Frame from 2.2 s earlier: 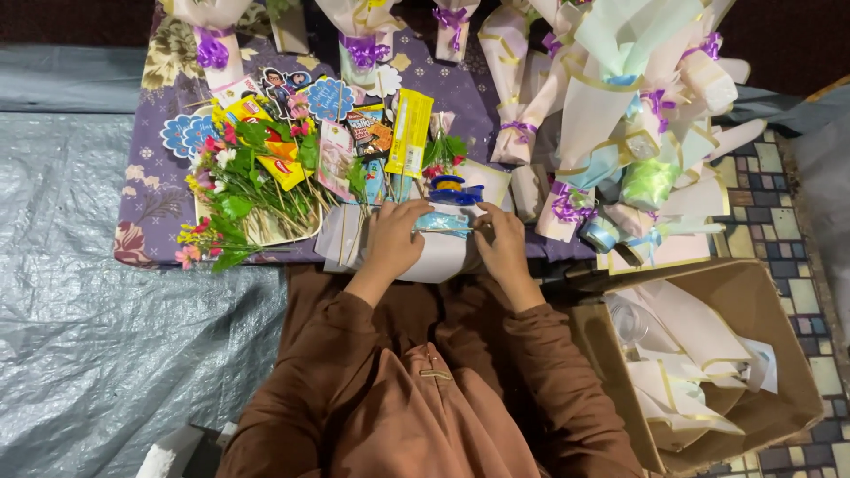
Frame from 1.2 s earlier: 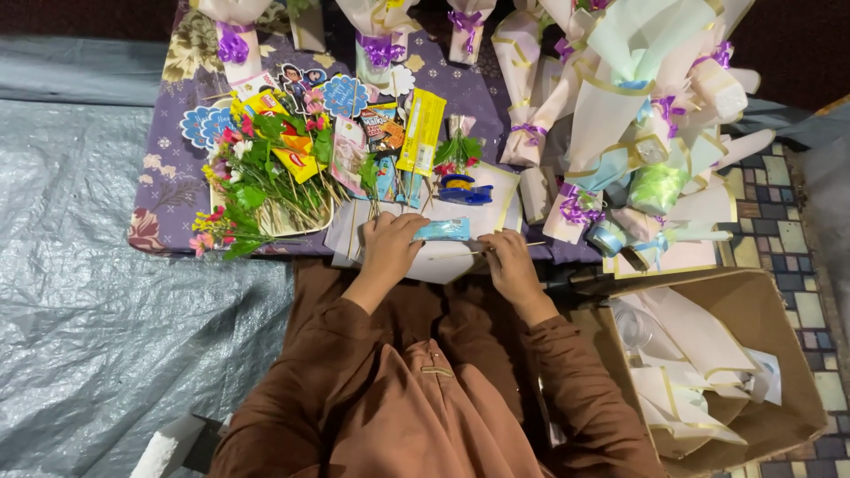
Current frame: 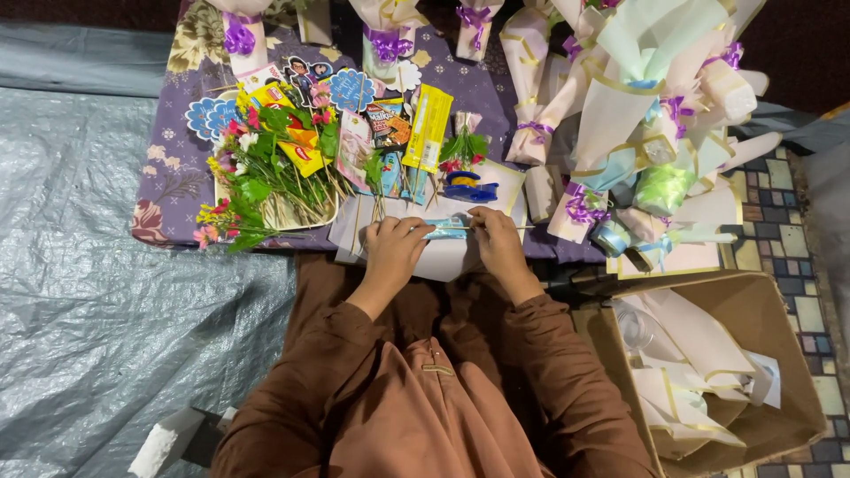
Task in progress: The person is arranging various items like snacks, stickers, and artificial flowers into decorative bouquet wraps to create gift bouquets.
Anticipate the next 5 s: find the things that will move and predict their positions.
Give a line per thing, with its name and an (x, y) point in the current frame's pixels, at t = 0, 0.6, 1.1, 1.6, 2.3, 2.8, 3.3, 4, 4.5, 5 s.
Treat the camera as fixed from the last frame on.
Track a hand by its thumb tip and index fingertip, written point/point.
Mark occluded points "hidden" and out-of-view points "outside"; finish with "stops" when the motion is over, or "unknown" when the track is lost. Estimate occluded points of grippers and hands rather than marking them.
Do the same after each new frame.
right hand: (478, 230)/(471, 212) (477, 231)/(469, 214) (477, 232)/(468, 216) (474, 232)/(473, 217) (463, 235)/(461, 234) (461, 233)/(458, 230) (456, 235)/(452, 231) (451, 238)/(452, 230) (449, 238)/(466, 231) (449, 259)/(445, 235)

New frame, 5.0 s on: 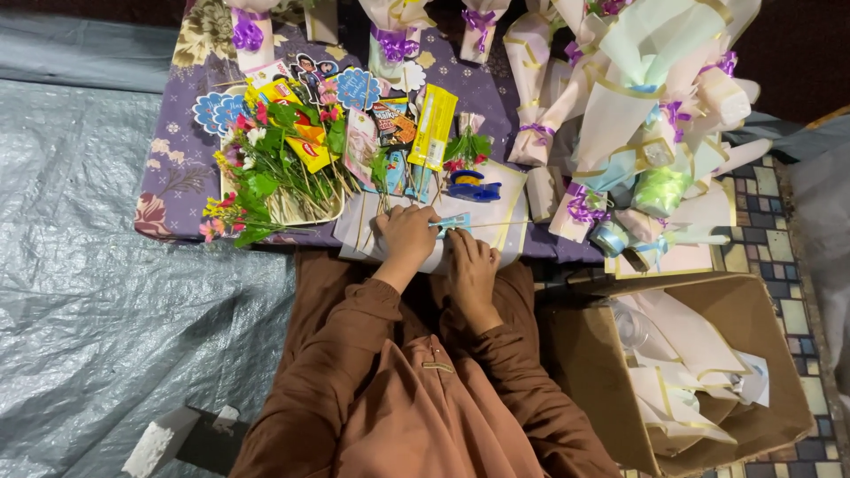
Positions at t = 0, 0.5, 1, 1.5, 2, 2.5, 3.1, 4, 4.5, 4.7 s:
light blue snack packet: (449, 223) (448, 223) (441, 225) (442, 227) (449, 217) (466, 210) stops
left hand: (432, 225)/(435, 224) (432, 225)/(435, 224) (433, 225)/(436, 224) (433, 225)/(435, 223) (432, 224)/(433, 213) (454, 210)/(459, 185) (470, 183)/(478, 169) stops
right hand: (452, 253)/(448, 229) (456, 251)/(448, 222) (461, 230)/(446, 214) (462, 224)/(443, 215) (477, 217)/(471, 200) (506, 197)/(496, 175) (494, 184)/(489, 180) (508, 189)/(506, 185) stops

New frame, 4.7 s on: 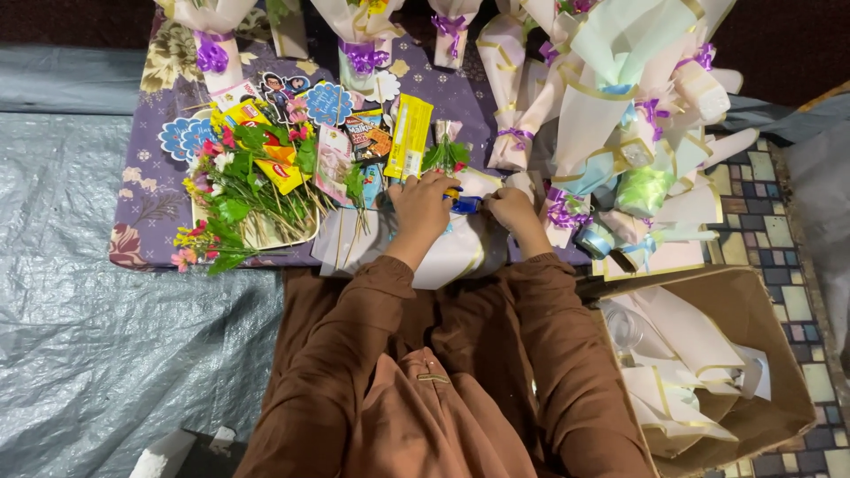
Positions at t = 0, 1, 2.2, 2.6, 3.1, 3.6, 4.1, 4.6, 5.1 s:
light blue snack packet: (449, 227) hidden (426, 241) (427, 240) (426, 240) (426, 240) (428, 237) (435, 232) (437, 234)
left hand: (448, 201)/(456, 187) (447, 203)/(455, 190) (412, 261)/(415, 243) (411, 260)/(415, 249) (412, 261)/(415, 252) (412, 261)/(415, 253) (413, 261)/(416, 252) (423, 240)/(420, 236) (421, 238)/(420, 237)
right hand: (488, 201)/(492, 198) (488, 206)/(489, 208) (453, 248)/(452, 243) (439, 246)/(441, 239) (438, 248)/(448, 231) stops

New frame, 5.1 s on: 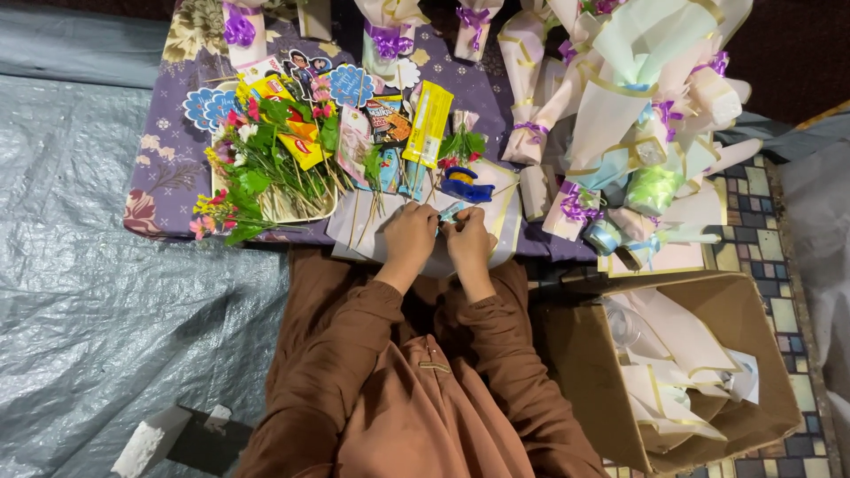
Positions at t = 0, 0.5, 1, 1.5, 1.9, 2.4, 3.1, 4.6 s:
left hand: (433, 217)/(432, 216) (431, 216)/(432, 218) (431, 218)/(435, 217) (455, 198)/(463, 173) (464, 183)/(475, 170) (465, 178)/(474, 168) (464, 179)/(474, 170) (453, 176)/(463, 154)
right hand: (446, 224)/(460, 219) (440, 226)/(460, 222) (449, 235)/(460, 226) (505, 199)/(498, 185) (493, 189)/(485, 179) (486, 184)/(486, 181) (500, 190)/(498, 188) (496, 203)/(492, 204)

